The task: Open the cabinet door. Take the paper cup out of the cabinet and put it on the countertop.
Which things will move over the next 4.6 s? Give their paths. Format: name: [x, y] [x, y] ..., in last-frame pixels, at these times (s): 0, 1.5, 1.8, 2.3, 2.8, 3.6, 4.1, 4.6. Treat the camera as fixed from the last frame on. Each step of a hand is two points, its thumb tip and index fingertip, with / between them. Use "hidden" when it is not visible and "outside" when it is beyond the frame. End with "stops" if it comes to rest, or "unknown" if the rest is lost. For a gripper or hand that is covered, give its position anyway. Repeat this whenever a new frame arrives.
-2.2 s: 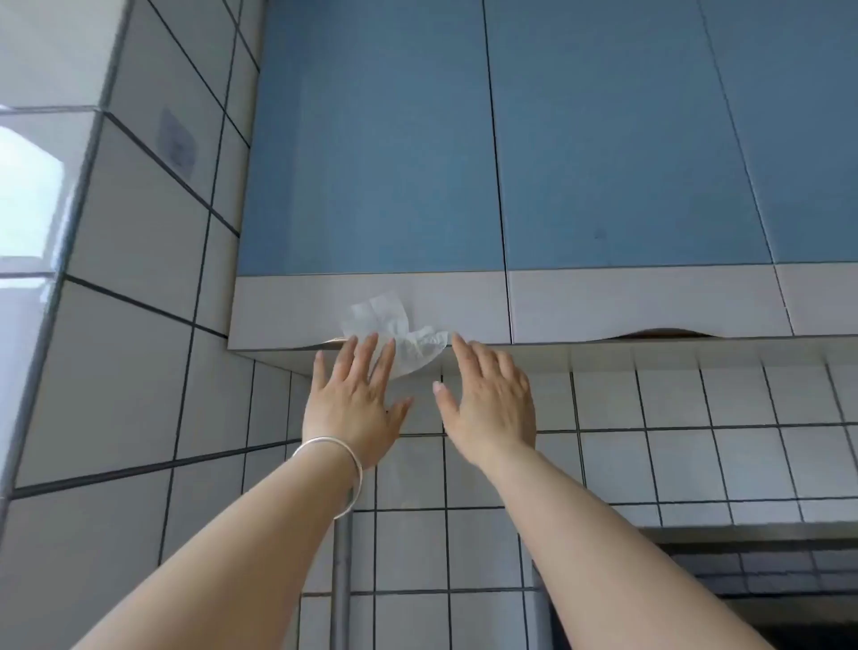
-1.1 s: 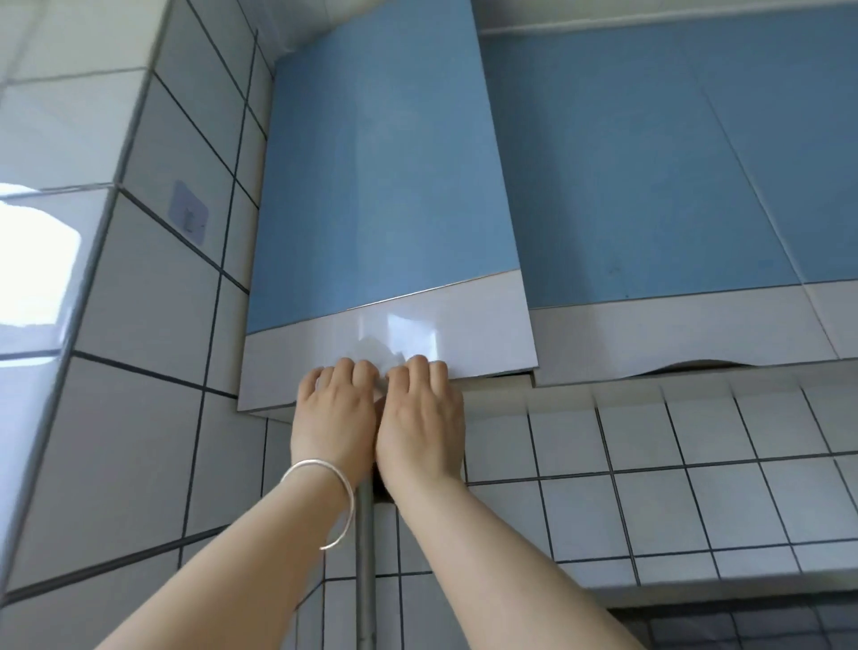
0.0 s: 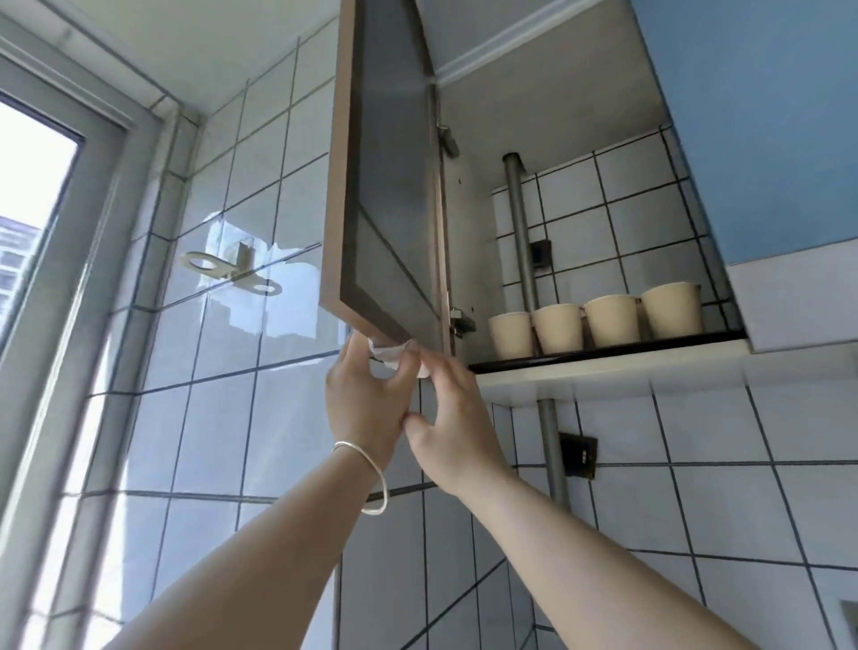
blue cabinet door: [386, 174] [344, 256] [344, 256] [344, 256] [344, 256] [344, 256] [344, 256] hidden
beige paper cup: [511, 336] [511, 336] [511, 336] [508, 337] [502, 330] [484, 452] outside hidden
beige paper cup: [558, 330] [558, 330] [558, 330] [552, 331] [547, 322] [548, 448] outside hidden
left hand: [405, 348]/[401, 351] [480, 393]/[476, 384] [516, 348]/[494, 333] [522, 331]/[480, 325] [524, 319]/[478, 321] [518, 416]/[482, 414] outside unknown
right hand: [407, 410]/[397, 342] [488, 383]/[496, 356] [556, 336]/[571, 327] [551, 337]/[580, 309] [531, 320]/[567, 296] [508, 427]/[534, 417] outside unknown

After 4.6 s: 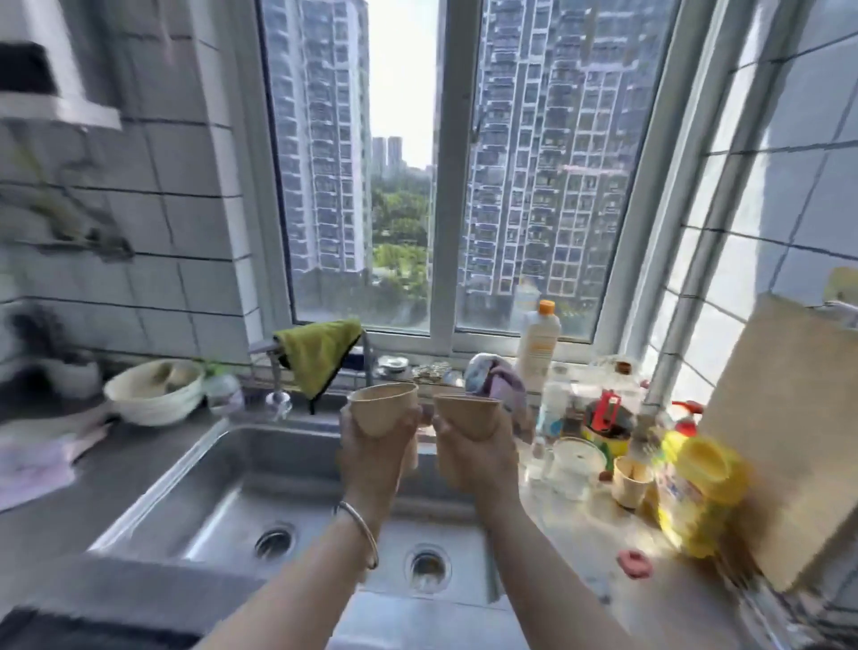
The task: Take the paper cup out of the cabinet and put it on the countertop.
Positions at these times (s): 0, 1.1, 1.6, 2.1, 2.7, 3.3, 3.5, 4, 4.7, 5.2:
beige paper cup: [385, 425] outside outside outside outside outside outside outside hidden hidden
beige paper cup: [466, 432] outside outside outside outside outside outside outside hidden hidden
left hand: [419, 401]/[381, 396] outside outside outside outside outside outside outside [166, 623]/[179, 588] outside
right hand: [426, 412]/[457, 409] outside outside outside outside outside outside outside [182, 642]/[227, 626] outside

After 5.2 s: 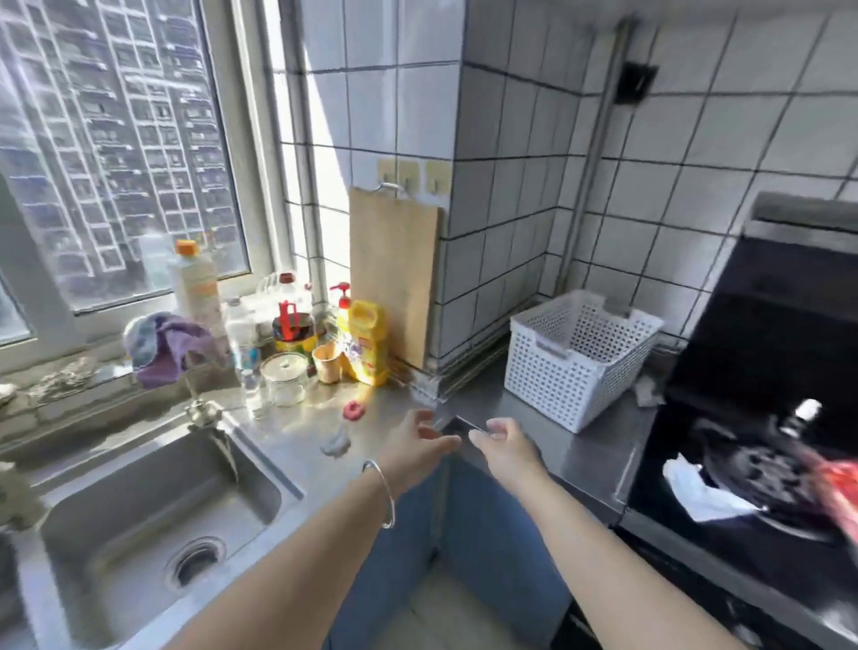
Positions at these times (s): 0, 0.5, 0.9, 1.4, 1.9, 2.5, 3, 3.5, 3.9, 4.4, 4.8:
beige paper cup: hidden outside outside outside outside outside outside [491, 107] [305, 263] [4, 472] outside
beige paper cup: hidden outside outside outside outside outside outside [533, 106] [363, 257] [111, 416] outside
left hand: [462, 434]/[436, 413] [570, 245]/[558, 235] [648, 116]/[640, 108] outside outside outside outside [514, 81]/[479, 69] [327, 247]/[288, 244] [40, 435]/outside outside
right hand: [471, 431]/[484, 424] [581, 252]/[597, 255] [657, 111]/[675, 110] outside outside outside outside [515, 87]/[534, 78] [336, 247]/[355, 239] [66, 426]/[96, 401] outside

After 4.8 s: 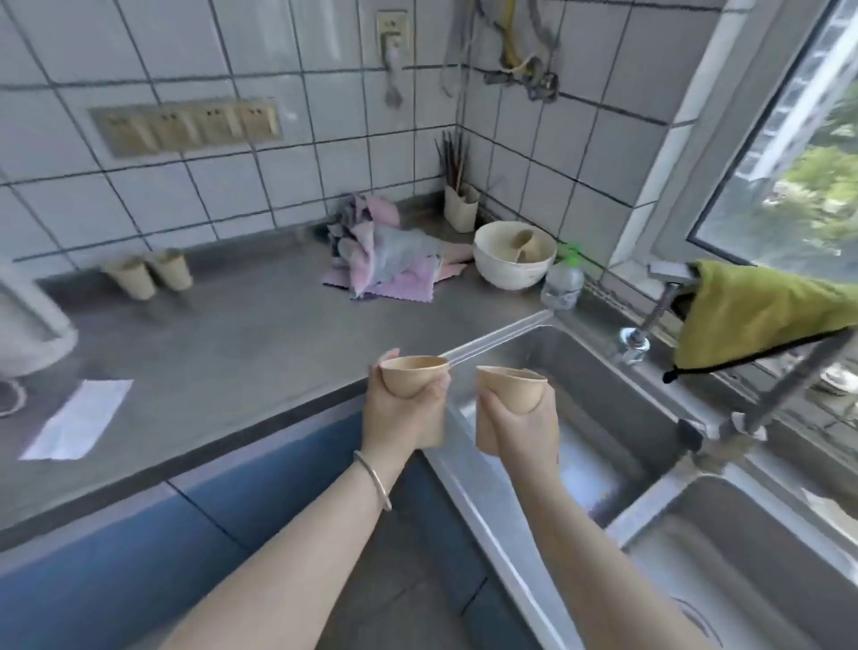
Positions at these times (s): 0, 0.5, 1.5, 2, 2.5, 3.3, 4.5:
beige paper cup: [416, 399] [192, 327] [192, 242] [203, 238] [205, 241] [207, 244] hidden
beige paper cup: [507, 407] [292, 329] [248, 259] [253, 250] [253, 253] stops
left hand: [445, 378]/[404, 351] [223, 308]/[191, 295] [216, 247]/[204, 252] [233, 255]/[205, 242] [234, 260]/[205, 245] [235, 271]/[196, 270] [384, 385]/[390, 365]
right hand: [479, 386]/[510, 379] [260, 308]/[292, 304] [225, 255]/[241, 244] [232, 252]/[249, 239] [232, 256]/[249, 240] [257, 264]/[279, 255] [400, 404]/[442, 413]

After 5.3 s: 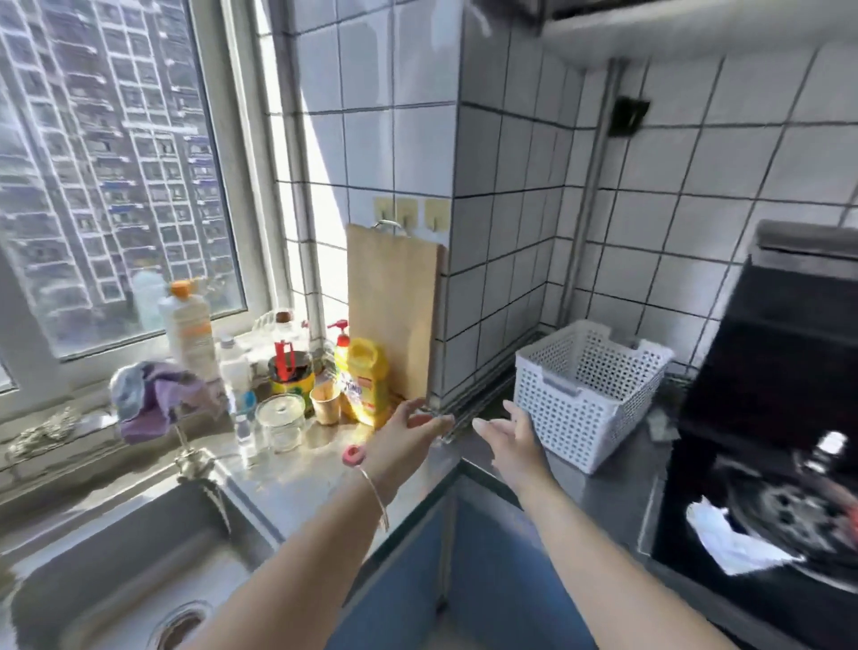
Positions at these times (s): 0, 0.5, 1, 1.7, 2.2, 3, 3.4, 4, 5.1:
beige paper cup: hidden outside outside outside outside outside outside outside [362, 296]
beige paper cup: hidden outside outside outside outside outside outside outside [422, 284]
left hand: [457, 414]/[430, 398] [561, 261]/[549, 251] [623, 103]/[611, 98] outside outside outside outside outside [387, 282]/[344, 270]
right hand: [473, 419]/[498, 401] [575, 264]/[602, 256] [649, 105]/[667, 90] outside outside outside outside outside [398, 274]/[426, 254]

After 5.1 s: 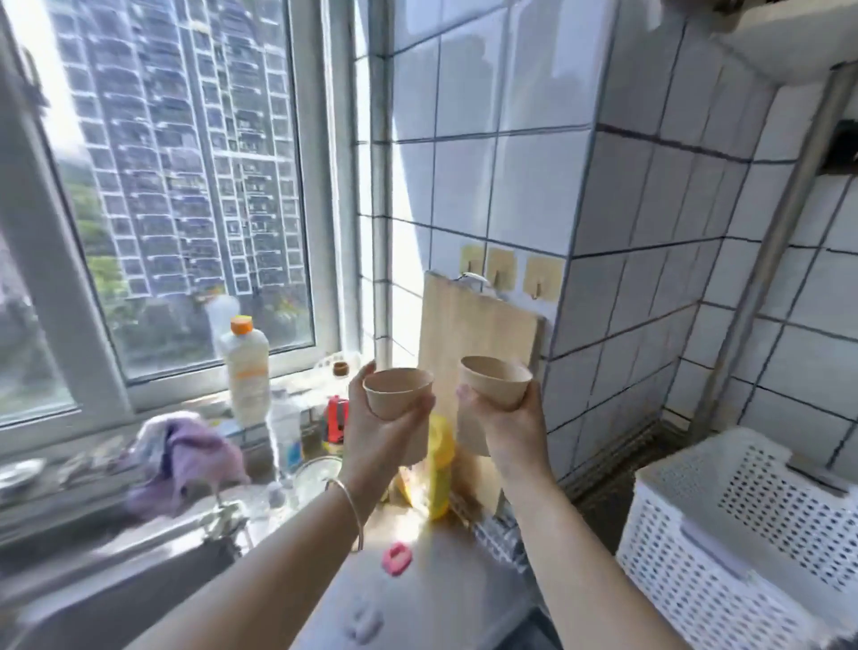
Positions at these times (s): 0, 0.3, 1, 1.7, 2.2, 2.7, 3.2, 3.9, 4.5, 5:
beige paper cup: [398, 413] [181, 554] hidden hidden hidden hidden hidden hidden hidden hidden
beige paper cup: [491, 401] [297, 521] hidden hidden hidden hidden hidden hidden hidden hidden
left hand: [437, 399]/[382, 362] [230, 523]/[168, 501] unknown
right hand: [456, 383]/[502, 353] [257, 530]/[293, 489] unknown

